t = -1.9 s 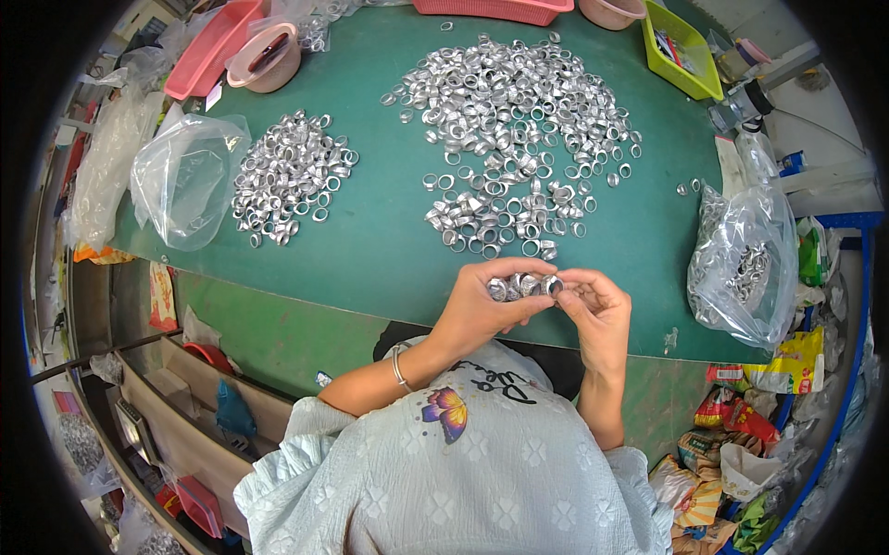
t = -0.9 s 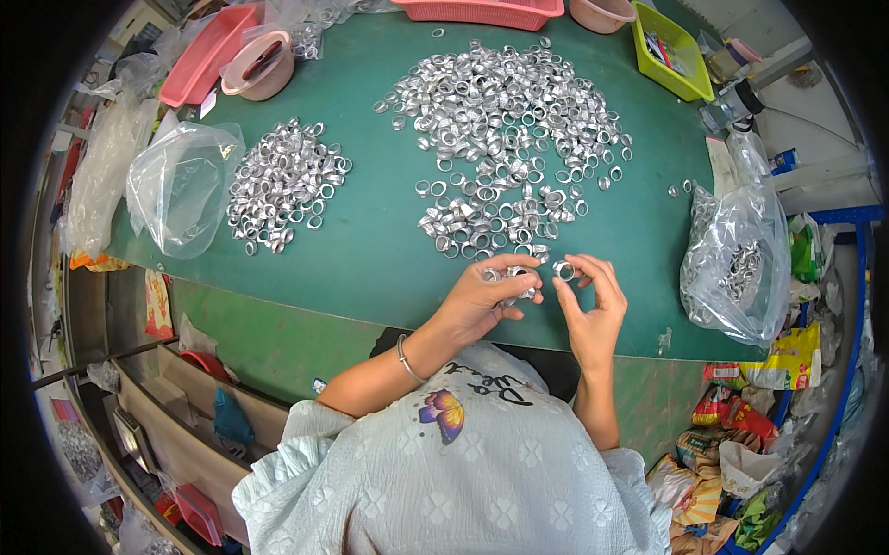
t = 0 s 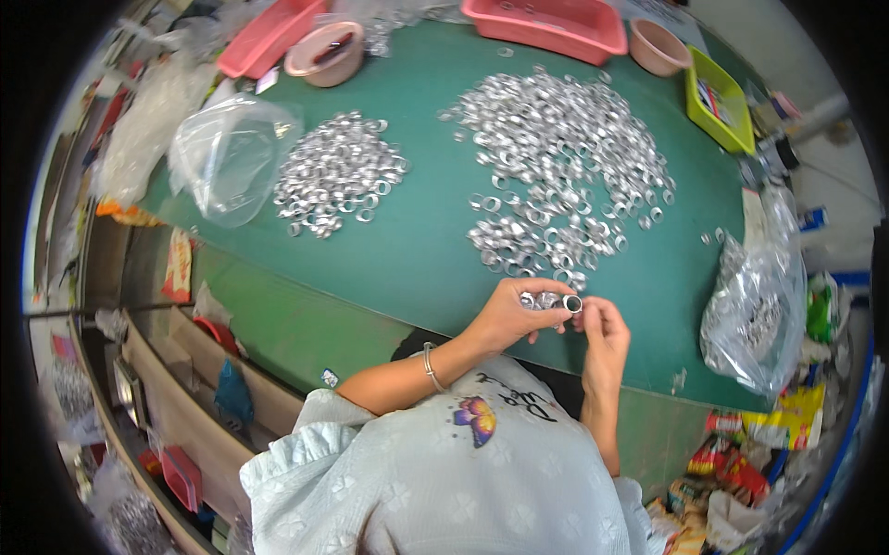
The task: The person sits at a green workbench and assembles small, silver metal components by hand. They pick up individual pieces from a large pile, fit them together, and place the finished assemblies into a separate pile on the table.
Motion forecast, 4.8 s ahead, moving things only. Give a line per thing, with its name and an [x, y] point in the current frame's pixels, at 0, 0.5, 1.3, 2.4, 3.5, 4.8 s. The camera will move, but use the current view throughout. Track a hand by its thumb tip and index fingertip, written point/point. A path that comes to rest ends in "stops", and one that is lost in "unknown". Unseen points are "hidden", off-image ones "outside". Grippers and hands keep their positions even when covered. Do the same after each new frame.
bunch of silver rings: [542, 300] [339, 205] hidden hidden hidden hidden
silver ring: hidden hidden hidden hidden [543, 297] [602, 348]
left hand: [565, 311]/[570, 292] [349, 199]/[343, 181] [429, 199]/[417, 170] [530, 271]/[534, 252] [521, 311]/[530, 280] [596, 350]/[618, 336]
right hand: [588, 306]/[577, 305] [573, 304]/[570, 301] [618, 227]/[632, 208] [556, 282]/[566, 258] [568, 299]/[553, 296] [611, 357]/[594, 350]

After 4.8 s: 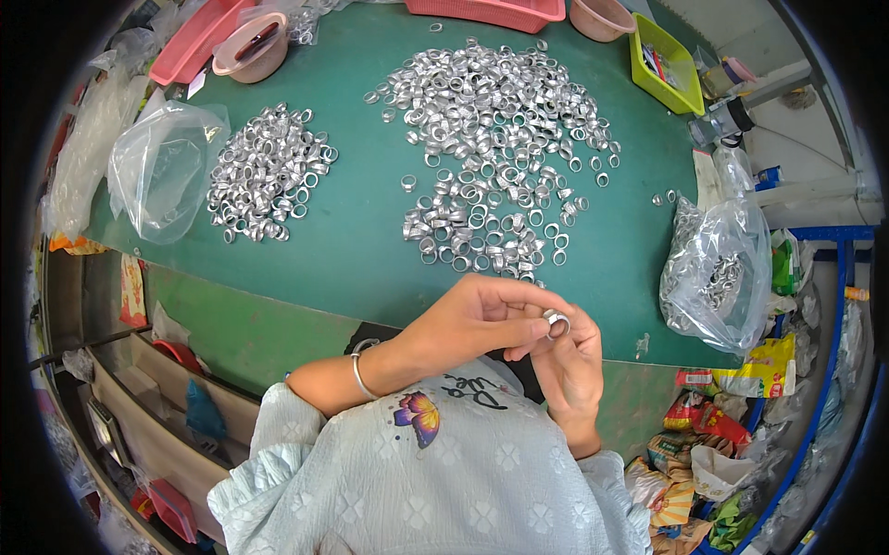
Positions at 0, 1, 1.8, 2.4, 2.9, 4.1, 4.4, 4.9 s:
silver ring: [556, 325] [558, 326] [549, 322] [548, 304] [506, 264] hidden hidden hidden
silver ring: hidden hidden hidden hidden [526, 282] [545, 275] [530, 296] [531, 297]
left hand: [548, 329]/[571, 311] [544, 341]/[572, 313] [533, 334]/[559, 300] [534, 318]/[554, 271] [504, 256]/[511, 248] [490, 298]/[498, 266] [521, 318]/[535, 281] [519, 304]/[536, 285]
right hand: [566, 334]/[547, 327] [574, 339]/[551, 333] [537, 331]/[560, 319] [536, 317]/[545, 311] [538, 295]/[543, 283] [554, 280]/[546, 254] [531, 307]/[536, 270] [528, 312]/[553, 278]

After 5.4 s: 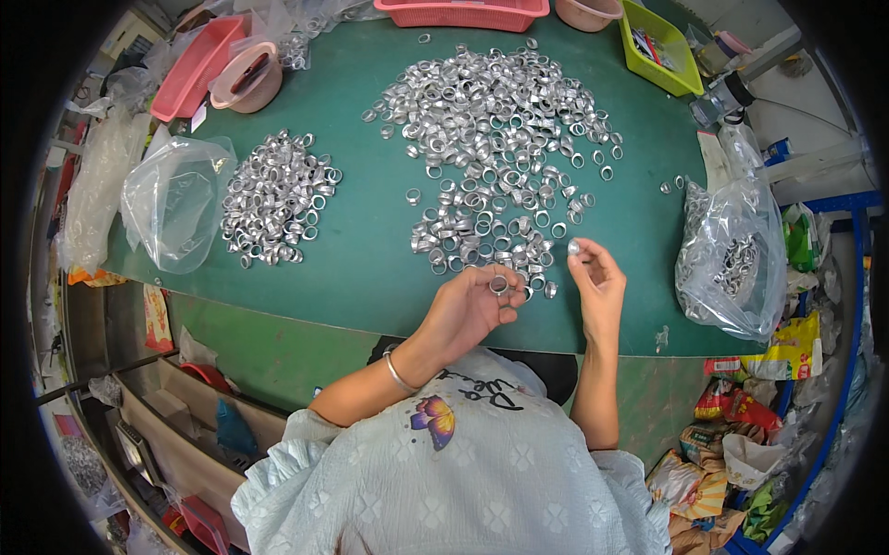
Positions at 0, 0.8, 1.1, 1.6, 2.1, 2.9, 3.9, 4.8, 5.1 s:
silver ring: [574, 248] [560, 285] [562, 288] [542, 307] [507, 312] hidden hidden hidden hidden
bunch of silver rings: hidden [512, 287] [508, 287] [502, 304] [502, 312] [495, 316] [484, 301] [487, 306] [490, 308]
silver ring: hidden hidden hidden hidden [524, 292] [534, 310] hidden hidden hidden
silver ring: hidden hidden hidden hidden hidden hidden [549, 299] [530, 302] [529, 304]
left hand: [501, 274]/[519, 275] [503, 272]/[544, 282] [522, 295]/[540, 277] [538, 321]/[542, 306] [516, 308]/[532, 315] [538, 327]/[543, 301] [515, 305]/[524, 291] [521, 315]/[523, 299] [525, 318]/[530, 296]
right hand: [569, 259]/[573, 247] [555, 297]/[562, 275] [562, 301]/[556, 275] [555, 301]/[535, 304] [551, 294]/[563, 278] [533, 313]/[522, 301] [566, 298]/[536, 280] [532, 316]/[528, 308] [545, 314]/[528, 312]

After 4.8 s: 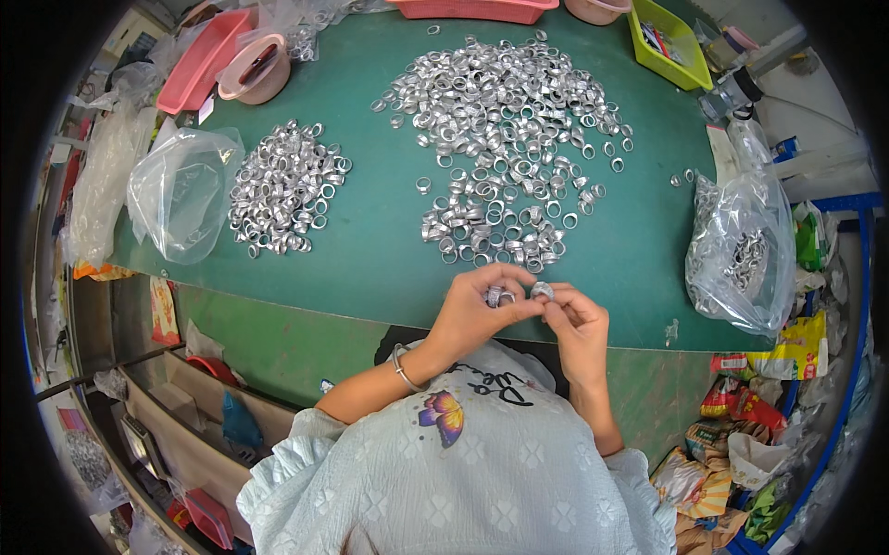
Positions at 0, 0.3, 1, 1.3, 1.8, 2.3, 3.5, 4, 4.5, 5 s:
bunch of silver rings: [499, 296] [502, 298] [498, 305] [493, 305] [508, 300] [507, 295] [514, 352] [497, 345] [496, 296] [491, 302]
silver ring: [535, 265] [535, 265] [544, 267] [564, 275] [540, 296] [541, 288] hidden hidden hidden hidden
silver ring: hidden hidden hidden hidden [551, 259] [551, 259] [566, 266] [557, 286] [531, 299] hidden
left hand: [533, 305]/[535, 288] [536, 308]/[542, 285] [511, 270]/[529, 294] [508, 268]/[522, 296] [544, 320]/[549, 279] [531, 296]/[544, 277] [525, 314]/[545, 336] [510, 319]/[524, 326] [524, 298]/[531, 292] [502, 278]/[511, 275]
right hand: [543, 306]/[540, 297] [557, 304]/[539, 302] [543, 280]/[549, 261] [576, 280]/[555, 264] [549, 302]/[538, 285] [545, 303]/[545, 276] [570, 268]/[569, 265] [569, 287]/[558, 288] [541, 296]/[537, 295] [560, 273]/[556, 250]

